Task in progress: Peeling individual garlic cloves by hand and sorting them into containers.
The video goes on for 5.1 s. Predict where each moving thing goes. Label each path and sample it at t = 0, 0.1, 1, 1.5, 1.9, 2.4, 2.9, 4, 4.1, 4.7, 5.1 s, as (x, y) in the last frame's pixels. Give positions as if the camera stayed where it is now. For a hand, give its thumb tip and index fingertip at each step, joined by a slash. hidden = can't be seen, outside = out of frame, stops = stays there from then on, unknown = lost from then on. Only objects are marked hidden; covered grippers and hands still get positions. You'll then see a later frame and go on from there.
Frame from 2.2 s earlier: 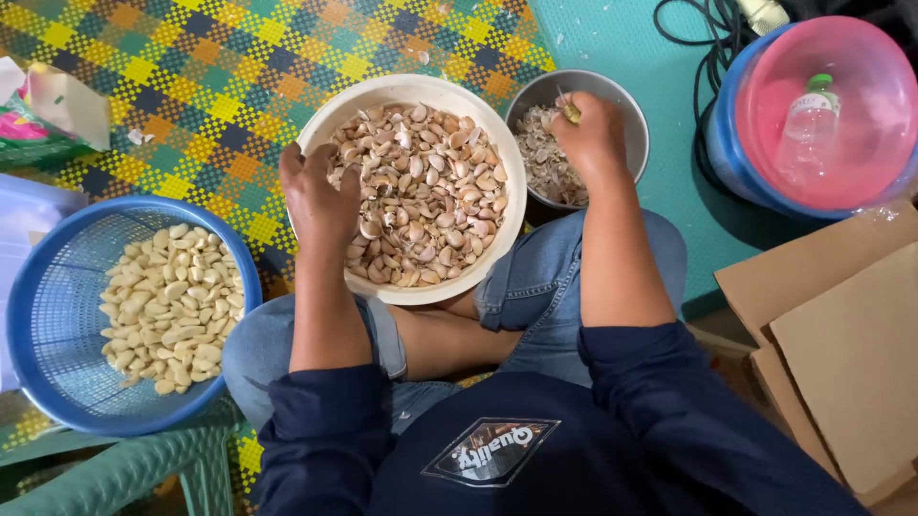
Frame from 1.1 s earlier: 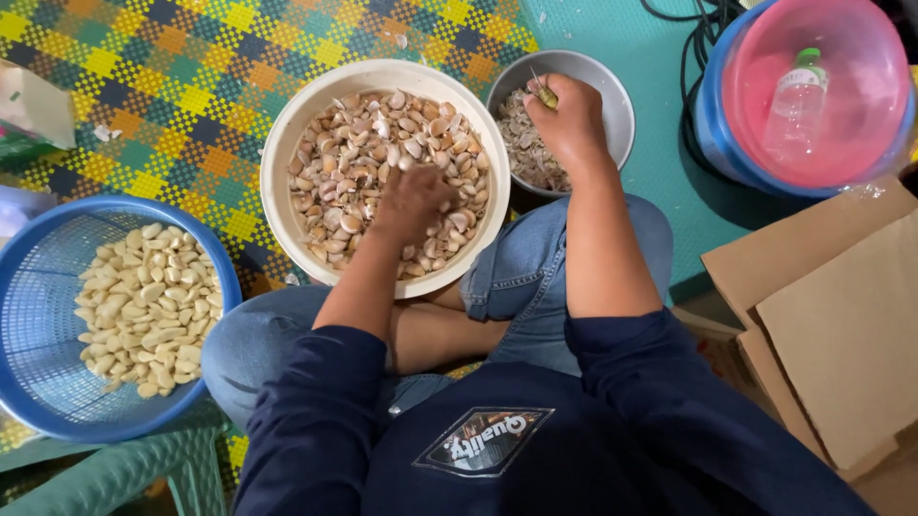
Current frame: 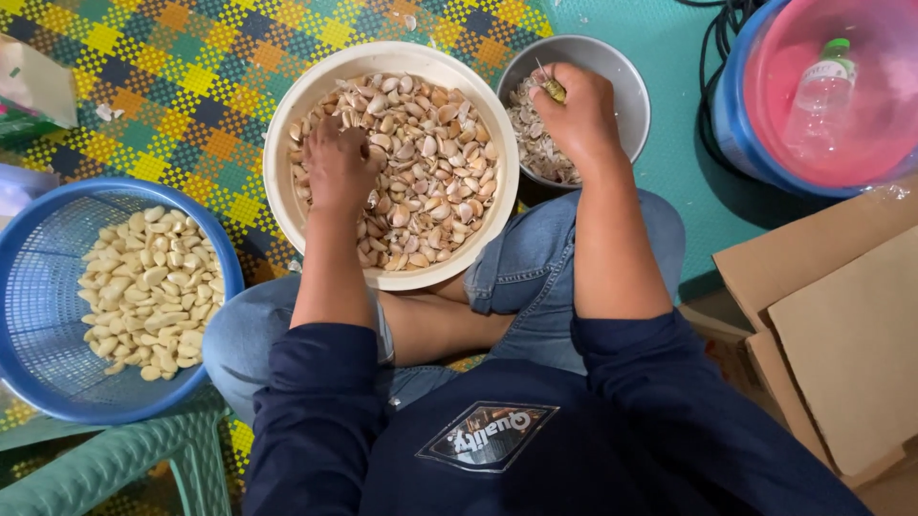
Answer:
small red-handled knife: (554, 89) (553, 90) (548, 89) (545, 90) (547, 91) (549, 91) (548, 93) (546, 93) (547, 93) (513, 107) (449, 139)
left hand: (367, 160)/(362, 158) (370, 163)/(370, 160) (450, 228)/(470, 206) (457, 240)/(470, 222) (399, 192)/(405, 184) (352, 204)/(346, 193) (410, 180)/(414, 177) (440, 198)/(450, 194) (446, 197)/(451, 191) (420, 149)/(417, 134) (410, 146)/(405, 125)
right hand: (539, 94)/(542, 78) (539, 94)/(541, 80) (533, 95)/(537, 80) (531, 97)/(535, 85) (532, 97)/(535, 85) (534, 100)/(535, 82) (533, 98)/(536, 83) (534, 100)/(534, 87) (533, 102)/(534, 88) (488, 101)/(485, 87) (465, 143)/(438, 122)

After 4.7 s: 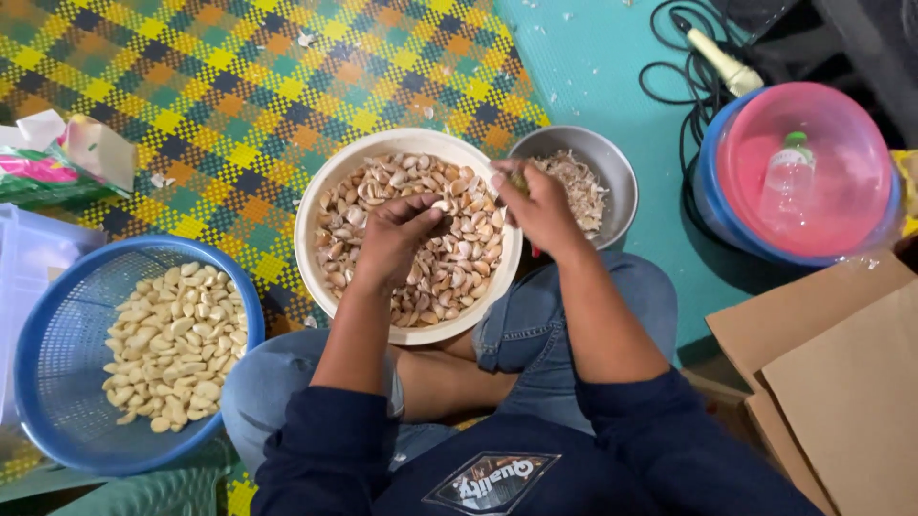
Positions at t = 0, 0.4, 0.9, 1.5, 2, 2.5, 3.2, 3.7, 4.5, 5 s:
small red-handled knife: (518, 182) (463, 206) (490, 204) (495, 201) (500, 199) (501, 199) (485, 201) (469, 240) (452, 285) (486, 258)
left hand: (436, 213)/(433, 201) (427, 211)/(425, 193) (391, 207)/(388, 188) (390, 253)/(390, 250) (434, 287)/(452, 258) (388, 263)/(384, 258) (378, 261)/(368, 228) (336, 257)/(318, 234) (346, 251)/(330, 233) (344, 258)/(334, 240)
right hand: (497, 177)/(494, 166) (478, 210)/(454, 192) (473, 202)/(464, 189) (476, 195)/(467, 189) (480, 195)/(473, 179) (482, 196)/(476, 179) (471, 202)/(474, 189) (438, 230)/(440, 224) (383, 311)/(376, 299) (421, 249)/(410, 247)

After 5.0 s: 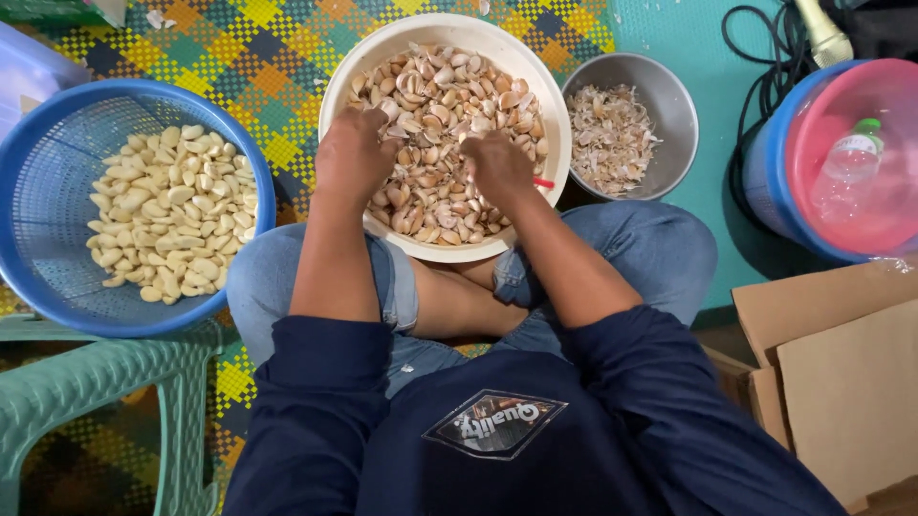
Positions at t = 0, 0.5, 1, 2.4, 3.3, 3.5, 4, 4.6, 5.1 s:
small red-handled knife: (539, 181) (509, 193) (535, 185) hidden (524, 194) (530, 172) (549, 100) (575, 120) (587, 97)
left hand: (394, 147)/(385, 125) (395, 151)/(387, 125) (395, 152)/(388, 128) (399, 158)/(390, 132) (398, 159)/(391, 131) (400, 159)/(393, 131) (395, 150)/(389, 119) (348, 75)/(341, 109) (316, 72)/(316, 114)
right hand: (473, 157)/(460, 153) (437, 192)/(425, 176) (466, 151)/(458, 134) (500, 139)/(496, 131) (452, 193)/(444, 178) (459, 168)/(455, 144) (539, 102)/(543, 80) (572, 125)/(589, 124) (578, 96)/(582, 99)

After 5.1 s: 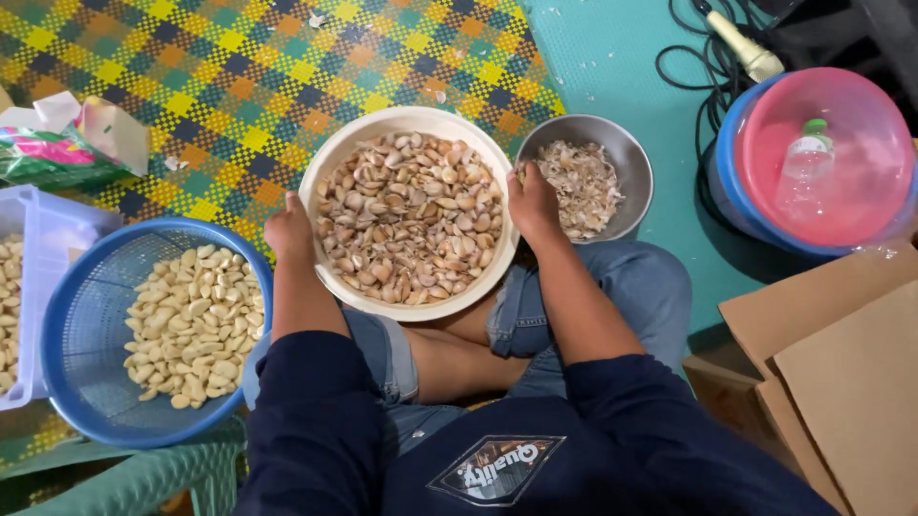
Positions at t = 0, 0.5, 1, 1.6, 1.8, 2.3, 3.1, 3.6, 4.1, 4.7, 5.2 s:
cream basin of unpeeled garlic: (409, 214) (412, 212) (408, 206) (401, 192) (414, 211) (413, 217) (401, 182) (404, 210) (409, 203) (423, 201) (423, 201)
small red-handled knife: (521, 172) (531, 165) (542, 158) (538, 150) (534, 157) (535, 161) (547, 157) (519, 165) (522, 150) (621, 204) (633, 145)
left hand: (290, 193)/(298, 224) (291, 201)/(300, 234) (276, 191)/(297, 216) (272, 187)/(291, 207) (297, 194)/(304, 213) (296, 201)/(301, 217) (265, 188)/(291, 200) (290, 196)/(297, 212) (305, 211)/(295, 192) (363, 168)/(332, 154) (494, 162)/(478, 150)
right hand: (511, 173)/(518, 172) (517, 171)/(525, 167) (529, 148)/(523, 173) (530, 143)/(525, 166) (521, 152)/(521, 173) (518, 157)/(519, 174) (532, 142)/(526, 160) (506, 156)/(510, 175) (510, 147)/(515, 126) (645, 135)/(632, 129) (622, 126)/(609, 124)

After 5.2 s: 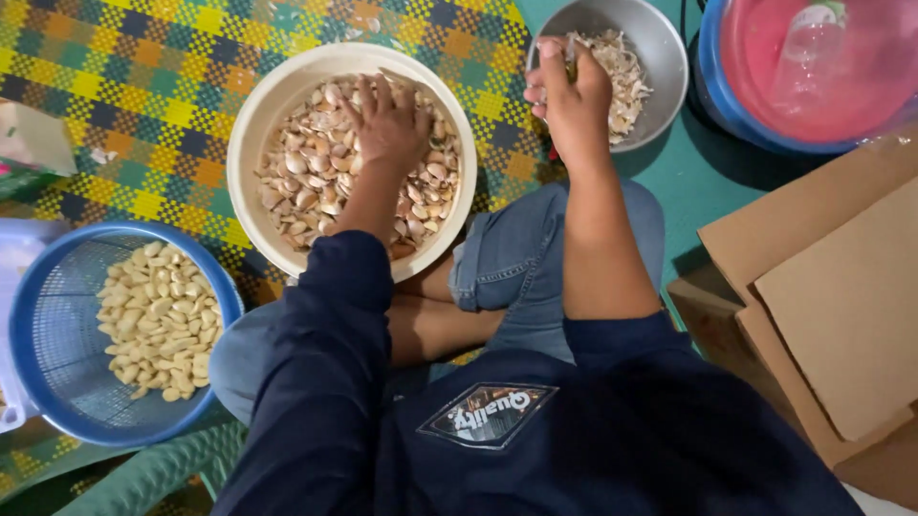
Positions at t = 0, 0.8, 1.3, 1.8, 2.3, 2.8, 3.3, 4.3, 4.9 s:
metal bowl of garlic skins: (608, 72) (608, 72) (608, 72) (608, 72) (608, 72) (612, 77) (547, 125) (449, 114) (449, 114)
small red-handled knife: (569, 72) (564, 72) (562, 72) (558, 72) (555, 62) hidden hidden (351, 159) (351, 168)
garlic clove: hidden hidden hidden hidden hidden hidden (262, 183) (326, 155) (322, 161)
left hand: (428, 107)/(410, 93) (377, 160)/(358, 146) (375, 174)/(354, 138) (433, 229)/(425, 234) (425, 217)/(422, 216) (295, 188)/(295, 176) (260, 182)/(260, 173) (331, 166)/(318, 150) (341, 173)/(326, 156)
right hand: (550, 49)/(539, 46) (541, 57)/(534, 54) (538, 58)/(530, 58) (534, 60)/(526, 55) (532, 58)/(526, 61) (547, 84)/(545, 81) (500, 136)/(523, 123) (335, 163)/(325, 144) (335, 175)/(321, 154)

